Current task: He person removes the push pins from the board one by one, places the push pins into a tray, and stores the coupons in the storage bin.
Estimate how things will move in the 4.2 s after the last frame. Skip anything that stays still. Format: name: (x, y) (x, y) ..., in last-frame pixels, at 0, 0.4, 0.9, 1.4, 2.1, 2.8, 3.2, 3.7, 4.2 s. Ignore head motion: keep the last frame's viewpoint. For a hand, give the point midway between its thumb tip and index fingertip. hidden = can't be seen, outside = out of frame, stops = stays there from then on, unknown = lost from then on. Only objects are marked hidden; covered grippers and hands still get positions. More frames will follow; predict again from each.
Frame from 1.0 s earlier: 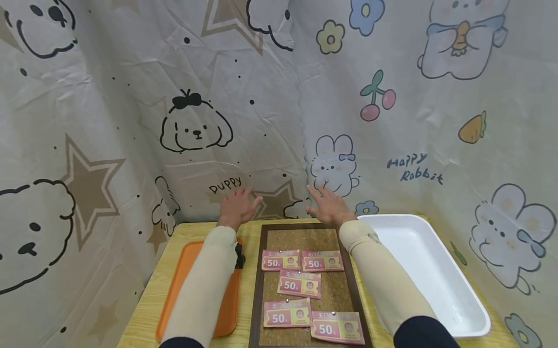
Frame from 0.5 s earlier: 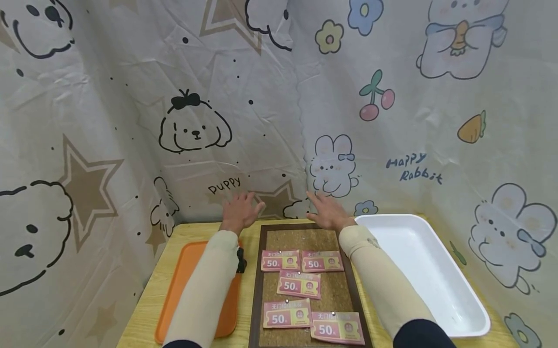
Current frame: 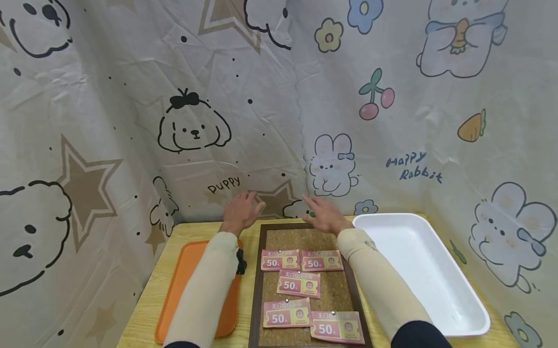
left hand: (261, 198) (263, 201) (264, 206) (265, 210) (265, 217) (268, 224) (270, 227) (270, 235) (271, 239)
right hand: (302, 205) (301, 209) (300, 214) (300, 217) (299, 225) (298, 230) (296, 234) (298, 245) (297, 247)

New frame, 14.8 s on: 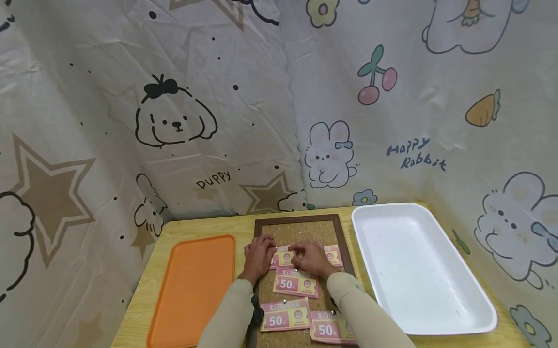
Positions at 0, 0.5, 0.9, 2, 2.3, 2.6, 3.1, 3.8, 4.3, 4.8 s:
pink and yellow coupon: (281, 256) (281, 256) (281, 257) (280, 252) (280, 251) (280, 249) (284, 247) (290, 237) (294, 232) (297, 226)
left hand: (276, 245) (276, 244) (276, 244) (272, 239) (271, 238) (270, 238) (268, 237) (269, 237) (266, 238) (262, 237)
right hand: (290, 252) (290, 252) (289, 252) (289, 245) (289, 244) (289, 243) (295, 237) (302, 228) (306, 224) (311, 219)

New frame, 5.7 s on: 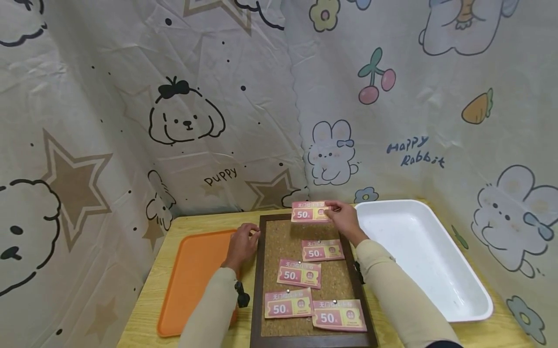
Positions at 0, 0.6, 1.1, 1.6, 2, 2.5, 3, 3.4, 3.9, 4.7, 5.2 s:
pink and yellow coupon: (311, 212) (319, 211) (327, 210) (335, 211) (341, 211) (350, 212) (356, 213) (360, 214) (365, 216) (372, 219) (374, 221)
left hand: (260, 230) (254, 230) (249, 229) (244, 230) (240, 231) (236, 233) (233, 235) (228, 238) (225, 241) (219, 248) (217, 250)
right hand: (324, 206) (333, 205) (340, 205) (348, 205) (354, 206) (363, 208) (369, 209) (374, 210) (378, 212) (385, 215) (388, 217)

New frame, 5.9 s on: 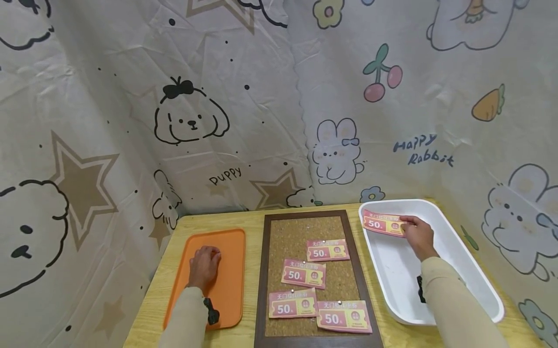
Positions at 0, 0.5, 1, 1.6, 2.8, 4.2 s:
pink and yellow coupon: (384, 224) (387, 229) (387, 232) (386, 236) stops
left hand: (221, 250) (221, 251) (221, 253) (221, 253) (216, 244) (222, 227)
right hand: (398, 220) (401, 224) (400, 227) (398, 231) (402, 230) (390, 213)

